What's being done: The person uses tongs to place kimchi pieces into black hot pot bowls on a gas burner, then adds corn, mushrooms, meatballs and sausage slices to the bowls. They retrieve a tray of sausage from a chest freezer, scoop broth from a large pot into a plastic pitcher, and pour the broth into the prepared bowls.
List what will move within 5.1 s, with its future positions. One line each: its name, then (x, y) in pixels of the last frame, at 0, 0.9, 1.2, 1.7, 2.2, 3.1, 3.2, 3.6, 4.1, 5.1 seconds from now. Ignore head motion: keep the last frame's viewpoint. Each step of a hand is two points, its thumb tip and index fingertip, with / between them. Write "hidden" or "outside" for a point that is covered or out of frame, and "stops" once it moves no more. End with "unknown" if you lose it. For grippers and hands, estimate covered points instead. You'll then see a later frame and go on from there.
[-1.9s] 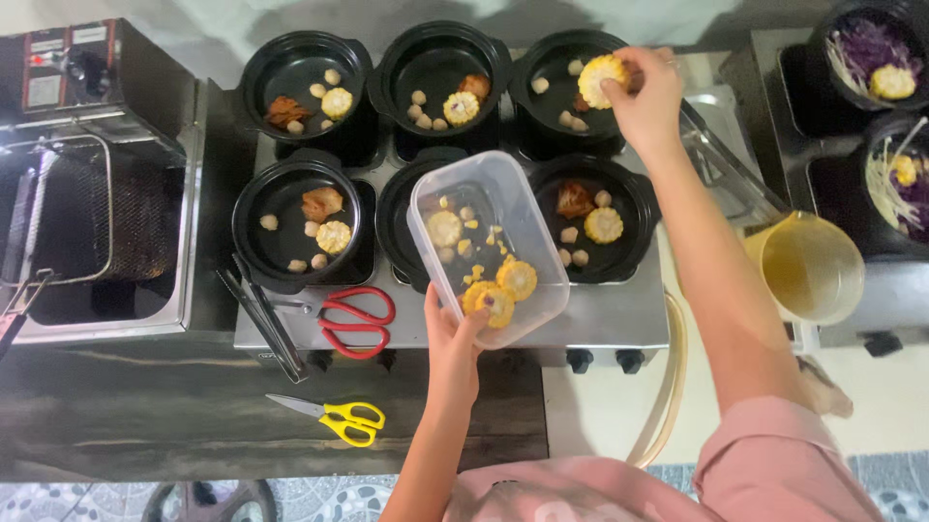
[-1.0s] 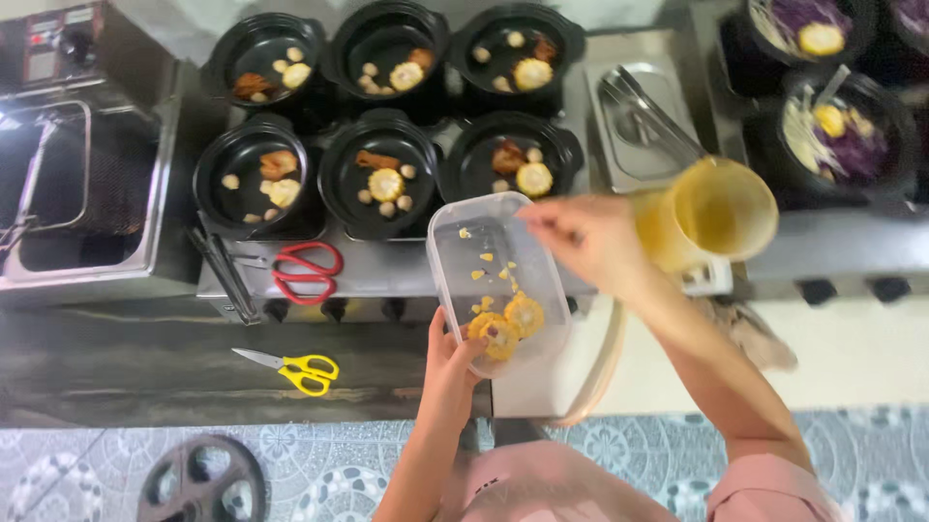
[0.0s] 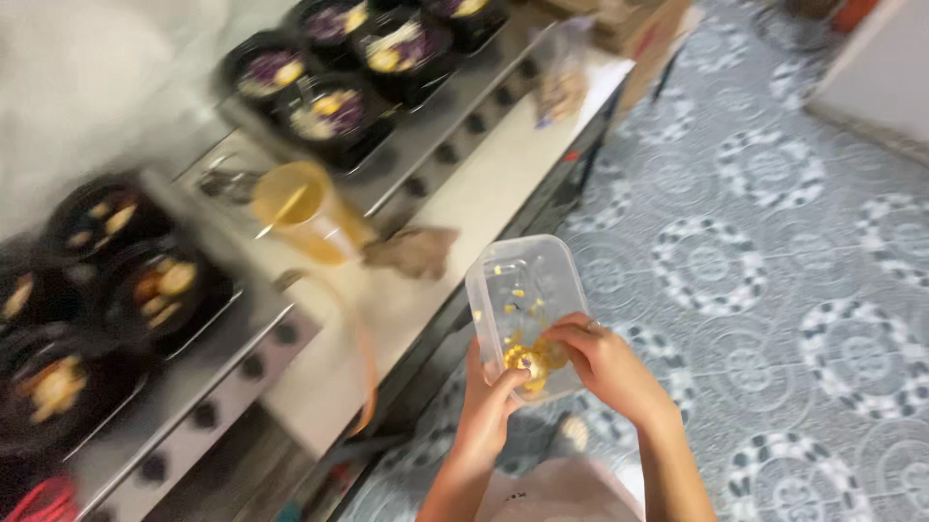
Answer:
clear plastic container of corn: (528, 316) (699, 93) (685, 31) (585, 3) (555, 22) outside stops
left hand: (523, 374)/(500, 331) (689, 121)/(669, 117) (684, 51)/(666, 56) (589, 12)/(584, 29) (549, 28)/(548, 57) outside outside outside (769, 7)/(769, 10) (659, 8)/(643, 12)
right hand: (566, 353)/(550, 342) (741, 105)/(733, 92) (753, 31)/(749, 18) outside outside outside outside outside outside outside

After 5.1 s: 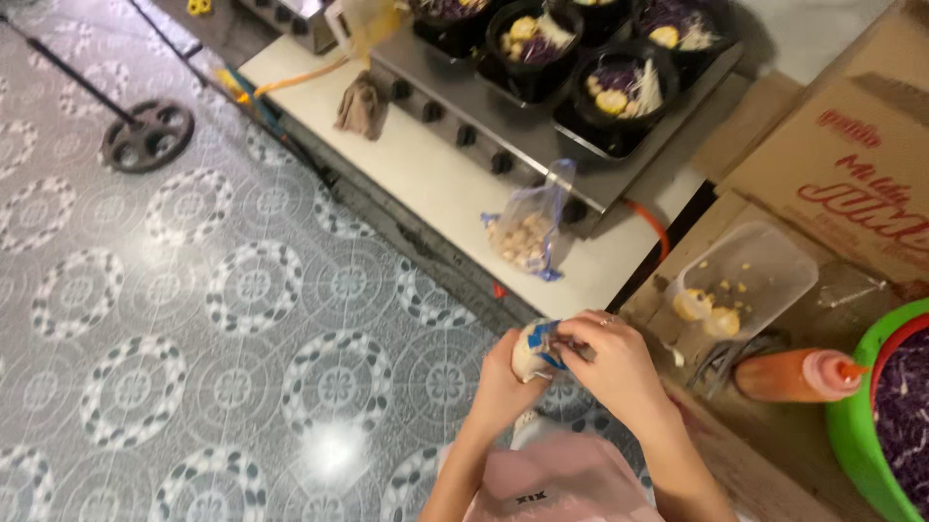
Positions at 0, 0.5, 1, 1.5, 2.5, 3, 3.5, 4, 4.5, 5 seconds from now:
blue and clear enoki mushroom packet: (539, 351) (584, 283) (590, 299) (610, 306) (618, 342) (506, 294) (381, 276) (285, 248) (228, 161) (179, 76)
left hand: (547, 372)/(538, 344) (588, 311)/(587, 283) (579, 327)/(588, 277) (592, 341)/(609, 291) (605, 373)/(616, 333) (523, 334)/(519, 290) (405, 307)/(403, 267) (303, 271)/(300, 247) (248, 182)/(246, 167) (200, 100)/(199, 85)
right hand: (558, 347)/(561, 335) (597, 300)/(604, 287) (605, 293)/(614, 290) (612, 318)/(610, 307) (633, 368)/(647, 359) (511, 309)/(522, 278) (389, 284)/(390, 265) (294, 254)/(294, 239) (234, 157)/(234, 146) (180, 64)/(182, 61)

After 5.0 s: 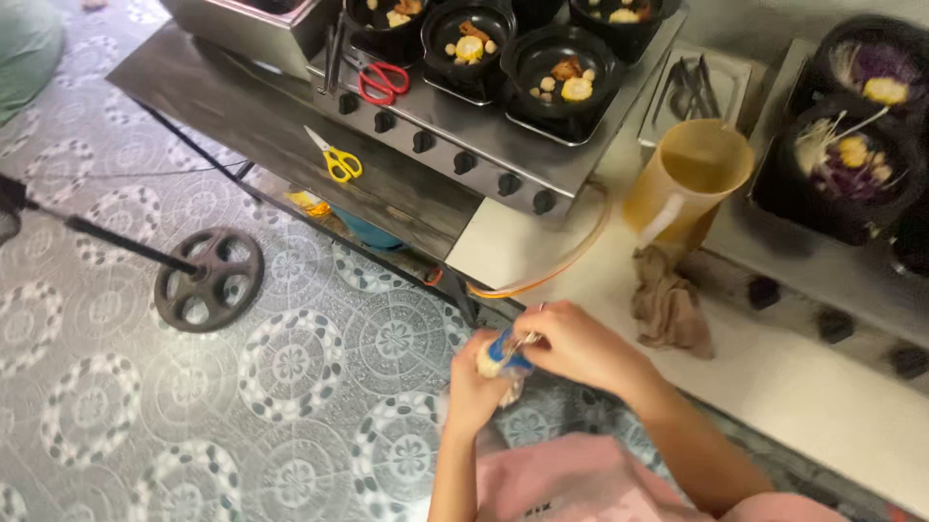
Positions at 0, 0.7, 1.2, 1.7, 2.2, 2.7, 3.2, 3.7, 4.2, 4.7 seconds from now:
blue and clear enoki mushroom packet: (502, 357) (493, 189) (518, 112) (518, 117) (492, 128) (487, 150) (491, 155) (471, 182) (466, 219) (489, 161)
small bunch of enoki mushrooms: hidden (528, 169) (570, 63) (580, 50) (544, 99) (549, 87) stops
left hand: (521, 375)/(510, 350) (500, 216)/(493, 194) (522, 127)/(512, 115) (517, 134)/(508, 120) (502, 142)/(493, 131) (497, 163)/(488, 152) (501, 172)/(492, 152) (492, 216)/(486, 181) (482, 260)/(485, 224) (503, 192)/(499, 167)
right hand: (524, 353)/(523, 344) (517, 175)/(521, 165) (550, 75)/(551, 69) (602, 43)/(605, 40) (557, 92)/(558, 77) (572, 77)/(576, 71) (577, 79)/(585, 62) (477, 177)/(484, 163) (459, 226)/(468, 213) (502, 164)/(501, 149)

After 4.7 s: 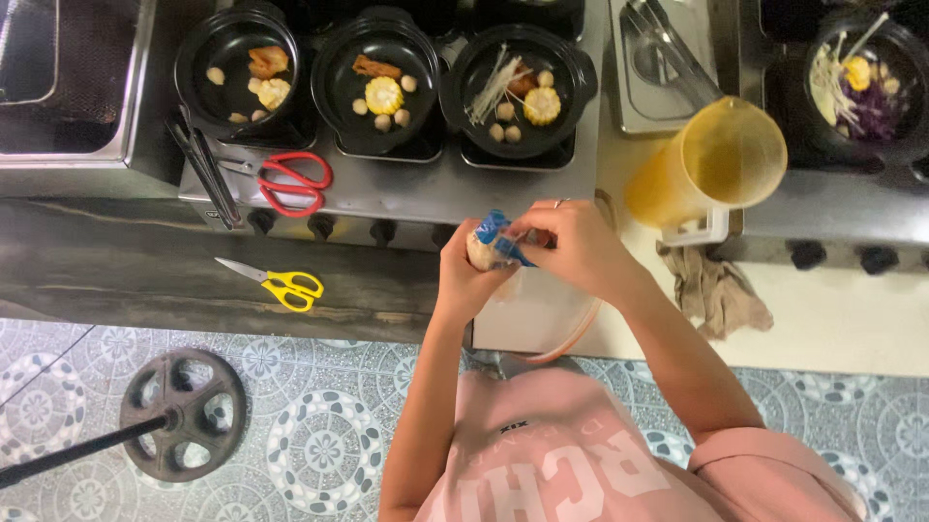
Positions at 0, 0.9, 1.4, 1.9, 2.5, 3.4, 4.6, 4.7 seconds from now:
blue and clear enoki mushroom packet: (493, 242) (461, 159) (480, 216) (637, 417) outside outside outside outside
left hand: (519, 263)/(501, 236) (475, 187)/(457, 171) (490, 234)/(474, 218) (609, 406)/(596, 360) (866, 508)/(874, 442) outside outside outside
right hand: (521, 251)/(511, 234) (516, 53)/(515, 50) (522, 82)/(533, 80) (618, 436)/(635, 372) outside outside outside outside

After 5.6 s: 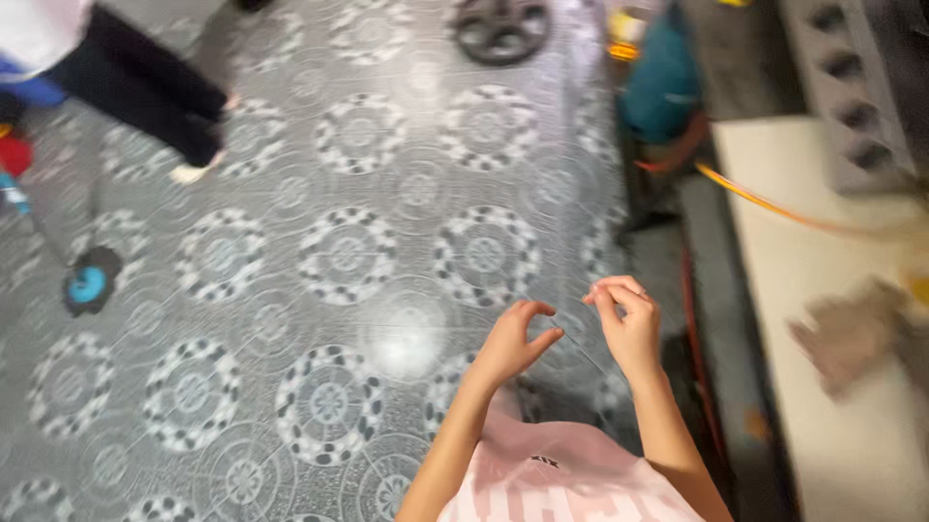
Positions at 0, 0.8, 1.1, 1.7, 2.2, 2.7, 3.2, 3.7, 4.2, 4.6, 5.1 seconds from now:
left hand: (560, 342)/(549, 319) (304, 15)/(293, 8) outside outside outside outside outside outside outside outside outside
right hand: (598, 296)/(594, 297) outside outside outside outside outside outside outside outside outside outside

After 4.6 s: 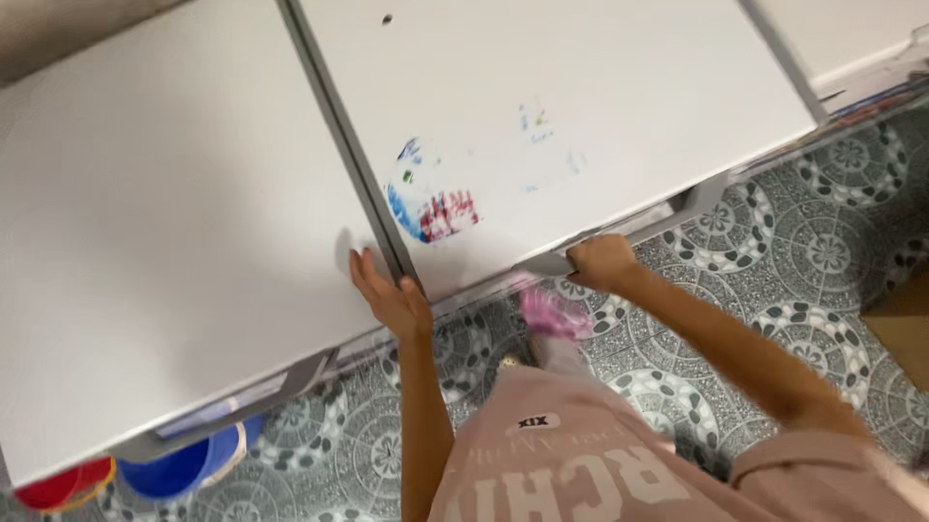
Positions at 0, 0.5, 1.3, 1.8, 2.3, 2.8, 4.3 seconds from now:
white chest freezer lid: (552, 109) (613, 35) outside (536, 125) (412, 273) hidden hidden
steel tray of sausage slices: hidden (612, 82) (606, 96) (553, 269) outside outside outside
left hand: (400, 279)/(367, 253) (440, 236)/(425, 230) (585, 141)/(583, 145) (534, 329)/(519, 315) outside/(433, 510) outside outside
right hand: (572, 282)/(585, 269) (664, 89)/(660, 57) outside (580, 71)/(578, 59) (425, 279)/(424, 273) outside outside

